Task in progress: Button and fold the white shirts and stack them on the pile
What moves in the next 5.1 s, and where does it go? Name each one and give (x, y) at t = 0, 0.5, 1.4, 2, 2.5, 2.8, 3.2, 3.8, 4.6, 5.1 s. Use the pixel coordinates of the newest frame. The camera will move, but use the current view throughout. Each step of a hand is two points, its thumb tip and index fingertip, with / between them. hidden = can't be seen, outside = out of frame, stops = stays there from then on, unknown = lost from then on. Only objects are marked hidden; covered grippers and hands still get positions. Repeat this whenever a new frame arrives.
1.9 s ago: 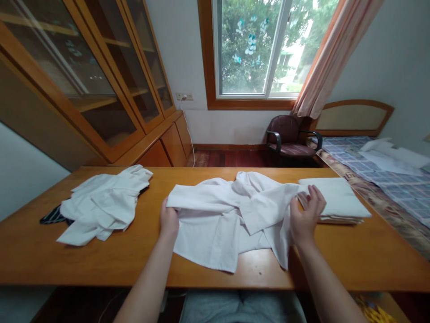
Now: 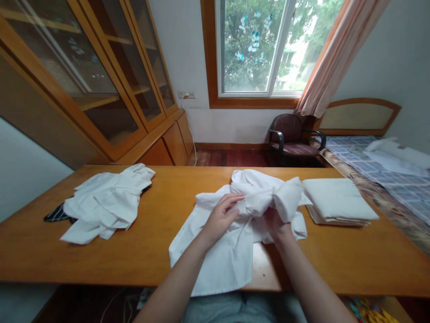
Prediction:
white button-up shirt: (235, 229) (260, 232) (258, 236) (246, 242) (240, 240) (236, 243) (235, 243) (248, 234) (250, 237) (249, 232)
left hand: (239, 210)/(244, 198) (237, 219)/(242, 210) (233, 216)/(238, 216) (206, 206)/(212, 199) (180, 188)/(183, 184) (184, 187)/(188, 182) (161, 185)/(163, 181) (200, 187)/(198, 170) (196, 215)/(199, 204) (166, 188)/(166, 185)

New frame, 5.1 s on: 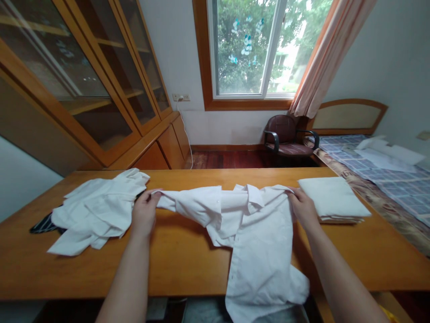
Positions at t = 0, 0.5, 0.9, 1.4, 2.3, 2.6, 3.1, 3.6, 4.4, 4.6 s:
white button-up shirt: (247, 235) (241, 236) (241, 237) (239, 239) (238, 241) (237, 240) (238, 240) (239, 242) (235, 238) (235, 238)
left hand: (161, 193)/(162, 190) (161, 192)/(160, 184) (190, 197)/(190, 190) (214, 206)/(216, 202) (212, 201)/(216, 199) (199, 192)/(200, 192) (199, 207)/(199, 212) (205, 214)/(209, 201) (192, 188)/(194, 184) (202, 195)/(200, 188)
right hand: (288, 192)/(284, 189) (284, 194)/(277, 189) (270, 199)/(265, 193) (247, 202)/(245, 199) (241, 200)/(239, 198) (240, 206)/(239, 202) (255, 201)/(248, 199) (251, 222)/(242, 221) (248, 204)/(250, 197) (250, 202)/(251, 196)

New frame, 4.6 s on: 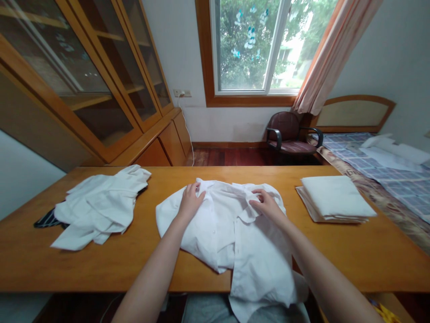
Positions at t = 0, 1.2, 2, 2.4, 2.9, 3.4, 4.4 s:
left hand: (203, 192)/(201, 185) (196, 199)/(204, 187) (190, 197)/(194, 196) (189, 197)/(189, 194) (186, 195)/(184, 194) (187, 192)/(188, 196) (186, 193)/(188, 196)
right hand: (251, 200)/(252, 194) (258, 196)/(253, 186) (271, 197)/(274, 198) (269, 193)/(271, 187) (277, 194)/(278, 192) (258, 199)/(251, 190) (306, 180)/(305, 176)

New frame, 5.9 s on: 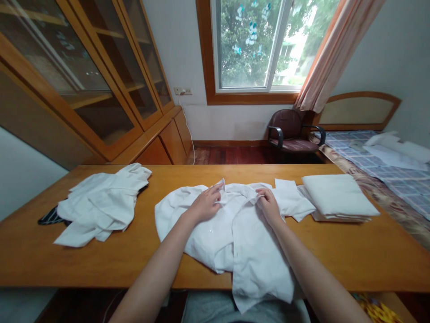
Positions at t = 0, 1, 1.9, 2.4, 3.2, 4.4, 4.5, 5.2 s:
left hand: (217, 203)/(219, 204) (220, 201)/(219, 201) (221, 197)/(222, 197) (222, 195)/(221, 196) (221, 187)/(222, 185) (220, 190)/(221, 187) (220, 191)/(221, 188) (222, 193)/(223, 193)
right hand: (261, 197)/(258, 198) (258, 199)/(252, 197) (256, 207)/(251, 203) (251, 201)/(249, 201) (227, 193)/(227, 193) stops

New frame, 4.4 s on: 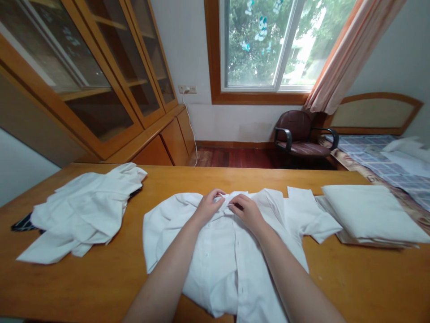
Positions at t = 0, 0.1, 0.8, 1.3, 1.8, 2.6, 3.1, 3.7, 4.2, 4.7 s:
left hand: (224, 199)/(225, 195) (224, 199)/(225, 196) (226, 203)/(228, 203) stops
right hand: (231, 206)/(230, 207) (230, 206)/(229, 207) (231, 206)/(230, 205) (233, 205)/(232, 204) (234, 204)/(233, 205) (234, 204)/(233, 202) (233, 203)/(232, 203) (233, 202)/(232, 201) stops

